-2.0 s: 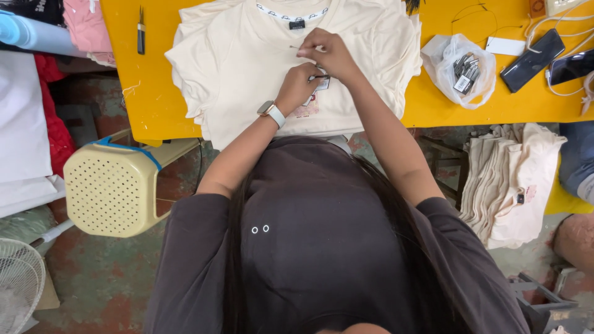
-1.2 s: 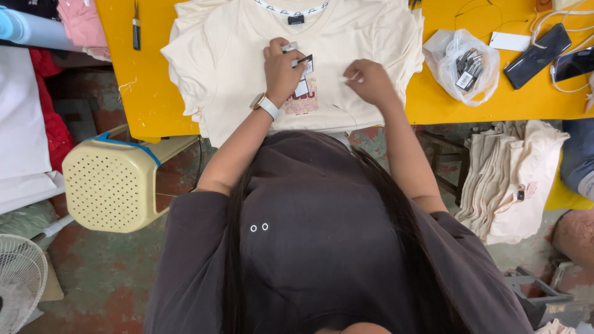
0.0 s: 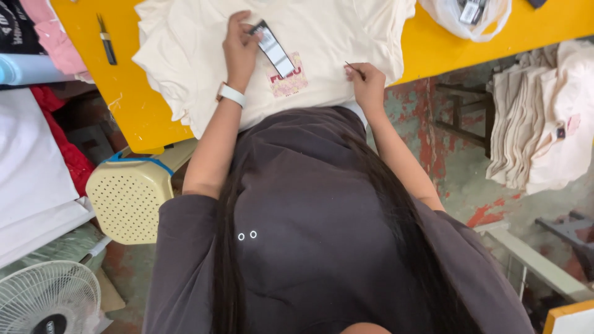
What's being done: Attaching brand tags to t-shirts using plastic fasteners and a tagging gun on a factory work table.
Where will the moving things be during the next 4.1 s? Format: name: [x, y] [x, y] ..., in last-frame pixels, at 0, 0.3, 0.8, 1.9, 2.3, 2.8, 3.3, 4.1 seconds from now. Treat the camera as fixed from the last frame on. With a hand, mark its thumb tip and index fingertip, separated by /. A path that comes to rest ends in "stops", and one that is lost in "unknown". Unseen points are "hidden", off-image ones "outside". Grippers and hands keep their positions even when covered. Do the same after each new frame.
black and white brand hang tags: [274, 49] [294, 43] [284, 38] [277, 46] [275, 48] [275, 43] stops
thin black plastic loop fastener: [354, 69] [319, 29] [288, 20] hidden hidden hidden hidden [252, 5]
cream FUBU t-shirt: [277, 51] [277, 51] [277, 51] [277, 51] [263, 38] [266, 35] stops
left hand: [259, 35]/[250, 14] [287, 26]/[275, 13] [279, 24]/[274, 10] [279, 53]/[282, 39] [258, 17]/[253, 10] outside outside [256, 7]/[254, 7]
right hand: [349, 68]/[345, 69] [319, 27]/[313, 26] [290, 19]/[287, 24] [288, 40]/[282, 42] outside outside outside [254, 7]/outside

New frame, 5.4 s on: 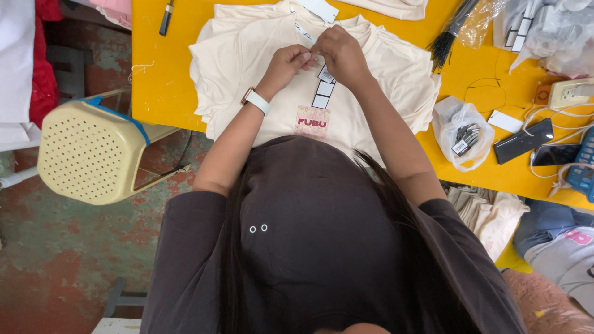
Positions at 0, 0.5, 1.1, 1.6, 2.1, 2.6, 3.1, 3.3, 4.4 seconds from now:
black and white brand hang tags: [324, 87] [324, 90] [329, 91] [328, 92] [330, 96] [331, 89] [332, 98] [332, 98] hidden
cream FUBU t-shirt: [314, 88] [316, 88] [321, 90] [318, 91] [331, 91] [337, 95] [340, 103] [343, 103] outside
left hand: [309, 54]/[313, 60] [312, 58]/[314, 62] [316, 59]/[321, 60] [319, 58]/[320, 60] [319, 64]/[323, 64] [301, 54]/[303, 53] [347, 150]/[340, 145] [349, 161]/[339, 143] outside
right hand: [323, 46]/[311, 52] [327, 56]/[319, 52] [327, 53]/[330, 47] [328, 55]/[331, 52] [334, 59]/[337, 55] [330, 89]/[338, 75] [348, 156]/[351, 155] [348, 143]/[348, 144] [431, 26]/outside

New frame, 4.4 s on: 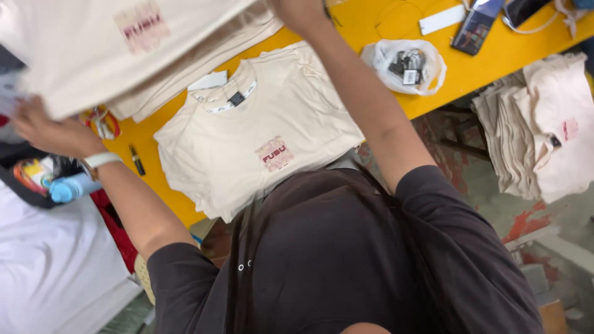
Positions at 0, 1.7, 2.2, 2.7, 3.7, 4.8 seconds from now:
left hand: [43, 108]/[33, 94] [512, 96]/[513, 93] [498, 102]/[499, 99] [485, 111]/[487, 106] [392, 75]/[385, 66] [403, 77]/[395, 58]
right hand: [248, 35]/[238, 2] outside unknown

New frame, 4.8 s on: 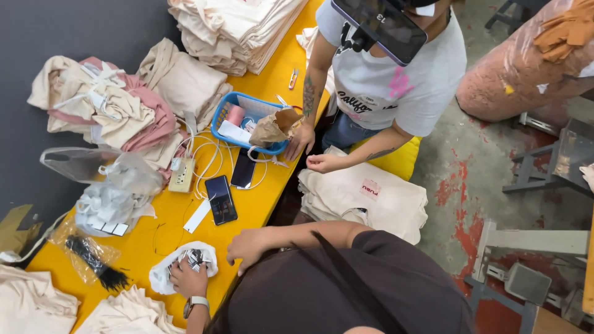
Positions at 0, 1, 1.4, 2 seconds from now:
left hand: [203, 261]/[186, 255] [250, 310]/[242, 301] [281, 331]/[267, 325] [276, 321]/[262, 314]
right hand: [238, 276]/[231, 265] [254, 329]/[259, 325] [254, 314]/[257, 311] [279, 302]/[275, 291]

